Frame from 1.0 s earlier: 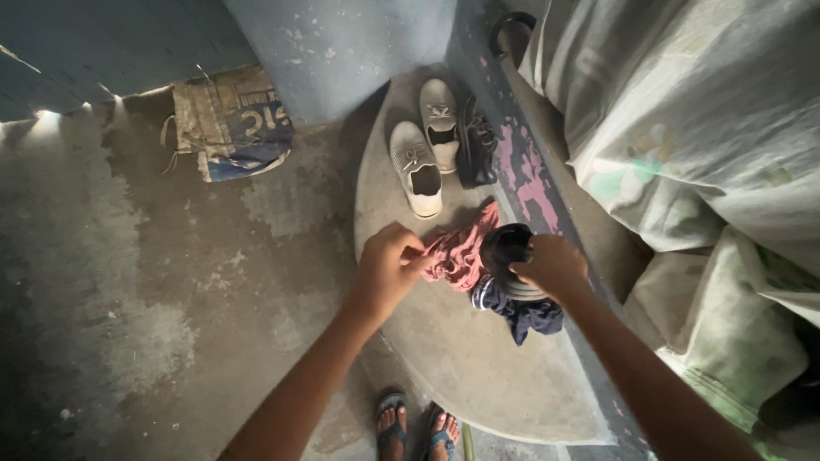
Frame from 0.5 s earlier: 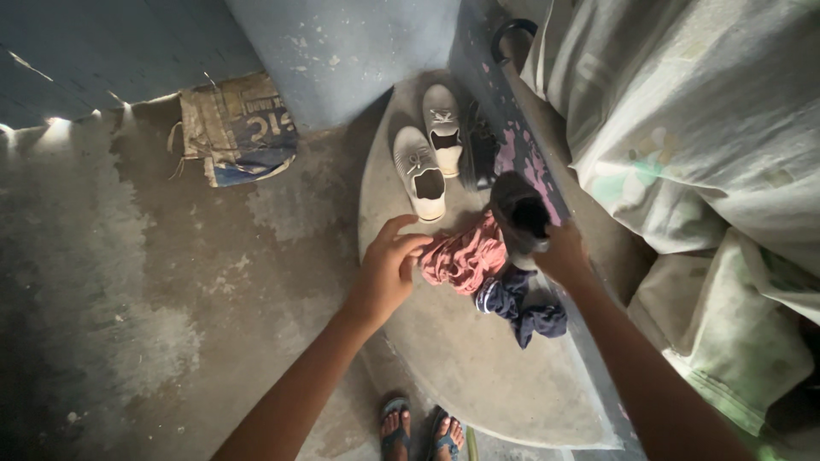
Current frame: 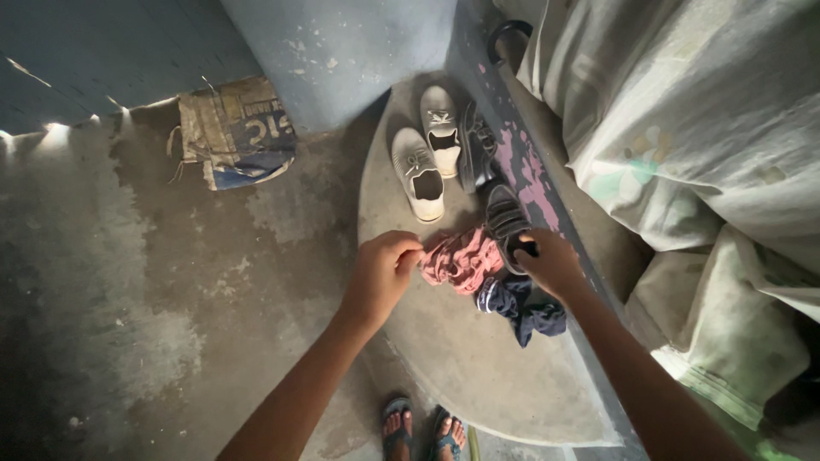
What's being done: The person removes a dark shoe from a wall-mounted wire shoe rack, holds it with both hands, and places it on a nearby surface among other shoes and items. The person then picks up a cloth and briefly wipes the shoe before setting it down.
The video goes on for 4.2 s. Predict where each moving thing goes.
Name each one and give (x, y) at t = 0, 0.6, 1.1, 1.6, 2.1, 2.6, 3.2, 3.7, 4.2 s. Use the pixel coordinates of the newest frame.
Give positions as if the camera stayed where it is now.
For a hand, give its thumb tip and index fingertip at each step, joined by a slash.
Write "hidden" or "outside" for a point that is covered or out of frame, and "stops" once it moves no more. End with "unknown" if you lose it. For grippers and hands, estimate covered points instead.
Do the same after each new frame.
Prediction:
left hand: (416, 251)/(418, 242) (415, 250)/(415, 238) (411, 249)/(418, 233) (414, 267)/(422, 223) (414, 268)/(429, 225) (412, 271)/(420, 220) (418, 256)/(429, 228) (423, 260)/(424, 250) (435, 275)/(441, 262)
right hand: (518, 254)/(525, 235) (539, 261)/(548, 234) (553, 260)/(560, 229) (602, 281)/(613, 242) (593, 281)/(599, 250) (579, 258)/(579, 239) (576, 256)/(578, 235) (598, 253)/(599, 248) (585, 272)/(587, 246)

